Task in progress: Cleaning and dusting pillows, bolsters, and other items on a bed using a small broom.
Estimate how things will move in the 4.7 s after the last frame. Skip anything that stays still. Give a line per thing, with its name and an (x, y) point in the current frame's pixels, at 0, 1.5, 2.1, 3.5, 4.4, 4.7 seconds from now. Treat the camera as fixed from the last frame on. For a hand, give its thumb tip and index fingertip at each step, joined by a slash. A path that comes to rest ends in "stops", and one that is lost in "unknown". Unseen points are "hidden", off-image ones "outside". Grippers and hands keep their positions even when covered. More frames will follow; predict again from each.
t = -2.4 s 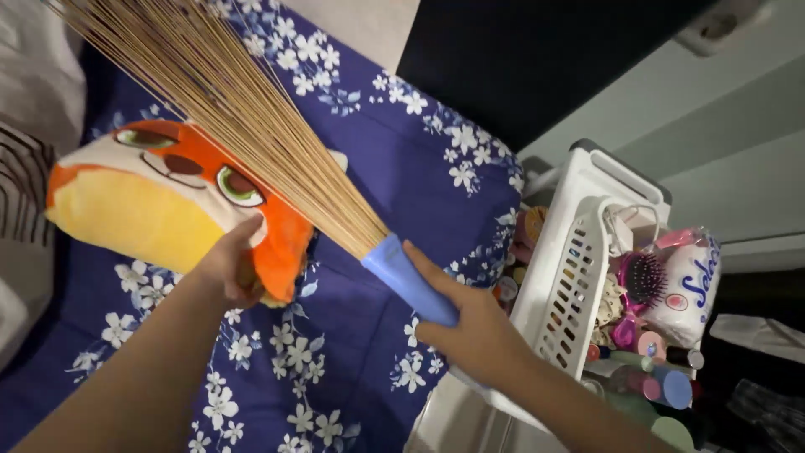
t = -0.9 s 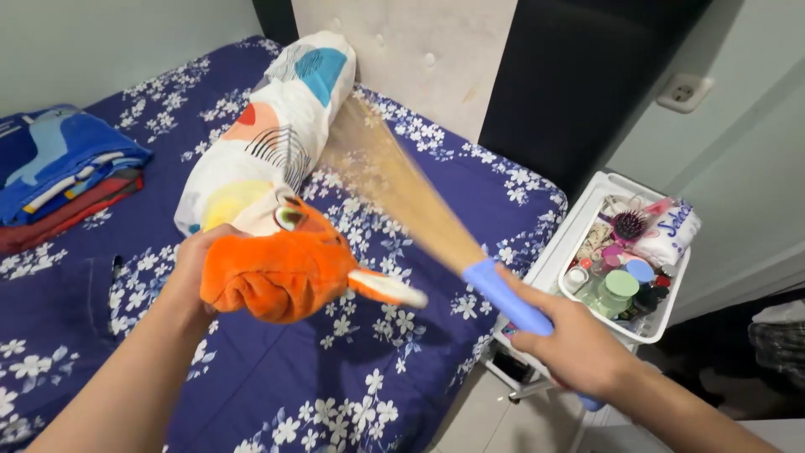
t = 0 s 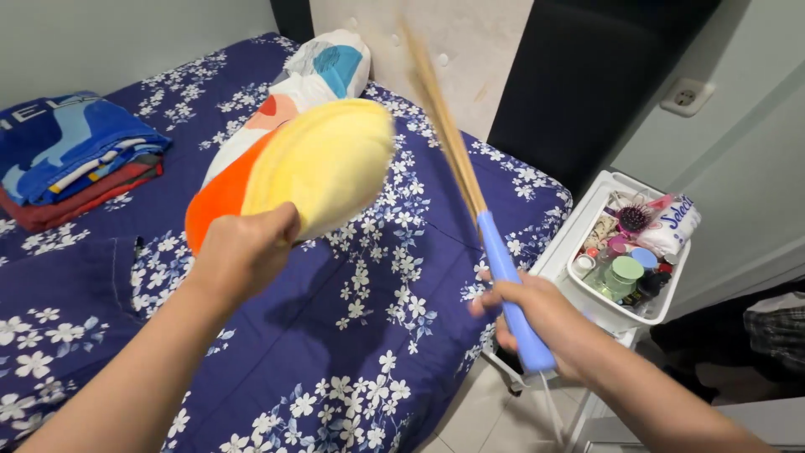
stick broom with blue handle: (472, 195) (422, 147) (454, 205) (47, 230) outside outside
orange fox plush pillow: (296, 176) (233, 165) (224, 209) outside outside outside
left hand: (292, 238)/(285, 229) (184, 173)/(201, 133) (163, 225)/(156, 174) outside outside outside
right hand: (492, 296)/(481, 278) (452, 278)/(472, 245) (481, 343)/(483, 301) (136, 334)/(153, 319) (43, 314)/(59, 300) (83, 295)/(98, 283)

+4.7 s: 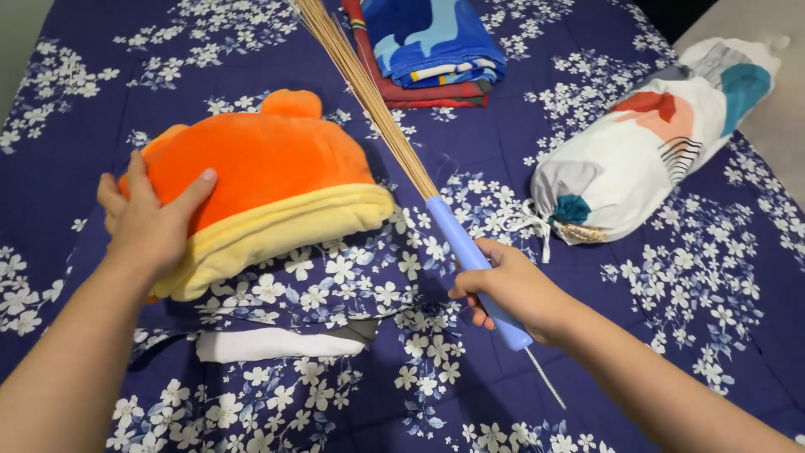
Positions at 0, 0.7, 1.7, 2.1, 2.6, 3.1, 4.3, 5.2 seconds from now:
stick broom with blue handle: (402, 154) (674, 188) (705, 211) (740, 227) outside (727, 429) (785, 394) outside
orange fox plush pillow: (258, 195) (308, 189) stops
white patterned bolster: (654, 141) (654, 141) (625, 158) (692, 166) (784, 285) (681, 426) (632, 391) (591, 351)
left hand: (210, 180)/(131, 154) (518, 179)/(494, 154) (507, 186)/(503, 197) (555, 208)/(545, 201) (614, 274)/(602, 257) (459, 365)/(439, 334) (397, 339)/(378, 322) (371, 328)/(375, 316)
right hand: (455, 291)/(462, 277) (695, 343)/(684, 326) (735, 313)/(717, 294) (765, 351)/(752, 333) outside outside outside outside

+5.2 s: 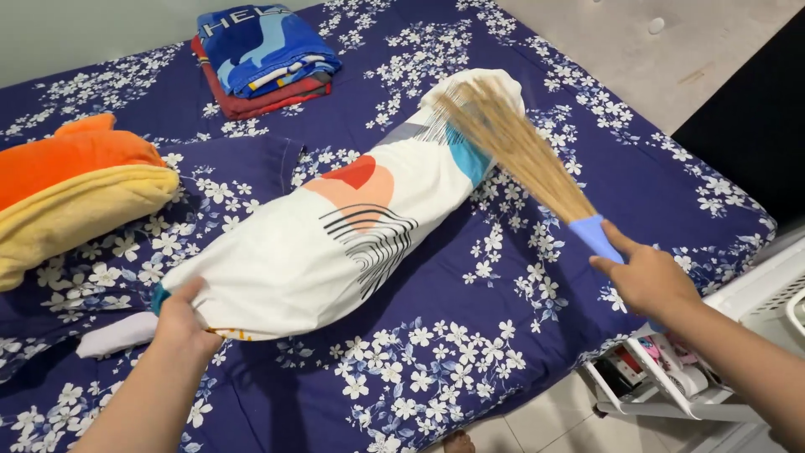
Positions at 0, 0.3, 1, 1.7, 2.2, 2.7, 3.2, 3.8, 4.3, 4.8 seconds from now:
stick broom with blue handle: (553, 186) (538, 182) (487, 181) (600, 182) (499, 211) (620, 206) (486, 191) (664, 235) (533, 217) (574, 209)
white patterned bolster: (352, 220) (367, 222) (343, 151) (443, 138) (418, 189) (411, 177) (393, 178) (384, 179) (427, 234) (428, 202)
left hand: (200, 280)/(216, 275) (251, 290)/(271, 303) (207, 146)/(225, 120) (294, 62)/(337, 61) (243, 175)/(269, 149) (213, 140)/(246, 111) (218, 130)/(251, 108) (216, 155)/(249, 142) (271, 259)/(303, 273) (274, 132)/(271, 133)
right hand: (594, 264)/(607, 225) (578, 261)/(590, 221) (550, 272)/(561, 227) (613, 270)/(637, 229) (552, 318)/(563, 272) (652, 279)/(671, 245) (550, 301)/(555, 250) (661, 304)/(690, 280) (558, 295)/(574, 255) (561, 281)/(593, 252)

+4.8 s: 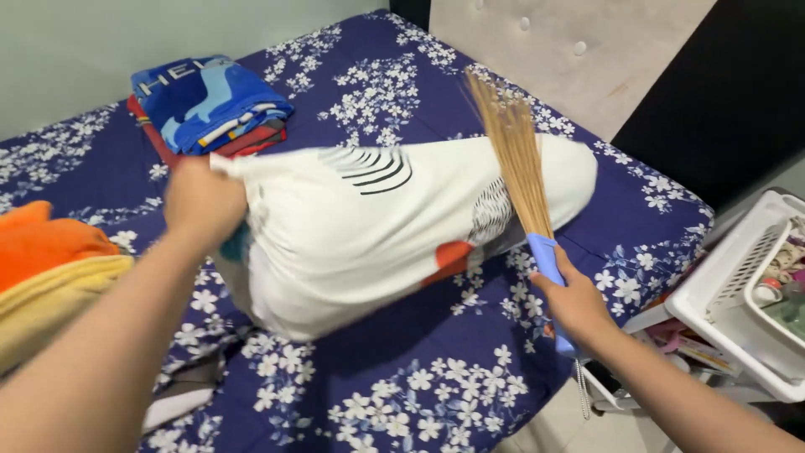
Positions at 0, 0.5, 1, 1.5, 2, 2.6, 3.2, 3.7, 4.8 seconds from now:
stick broom with blue handle: (531, 208) (411, 187) (300, 183) (284, 171) (287, 166) (252, 170) (243, 161) (246, 152) (261, 191)
white patterned bolster: (396, 224) (207, 157) (99, 202) (80, 200) (78, 190) (68, 237) (37, 220) (63, 218) (132, 329)
left hand: (233, 181)/(230, 183) outside outside outside outside outside outside outside (61, 379)/(58, 392)
right hand: (532, 278)/(556, 244) (412, 261)/(438, 230) (310, 252)/(334, 215) (294, 242)/(324, 206) (298, 235)/(327, 201) (271, 231)/(297, 197) (266, 222)/(290, 188) (265, 215)/(291, 181) (291, 251)/(309, 216)

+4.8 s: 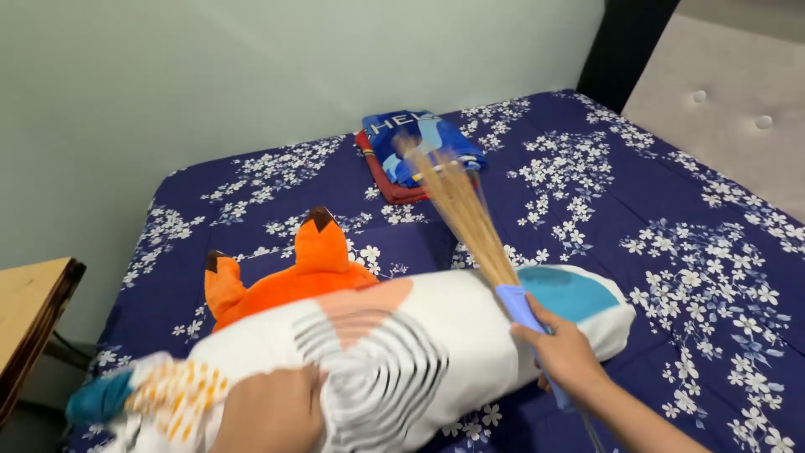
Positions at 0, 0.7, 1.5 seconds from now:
stick broom with blue handle: (491, 258) (470, 286) (471, 303)
white patterned bolster: (384, 359) (508, 432) (508, 432)
left hand: (321, 379)/(310, 387) (354, 339)/(346, 324) (380, 350)/(369, 336)
right hand: (511, 327)/(527, 295) (499, 357)/(509, 321) (509, 385)/(517, 340)

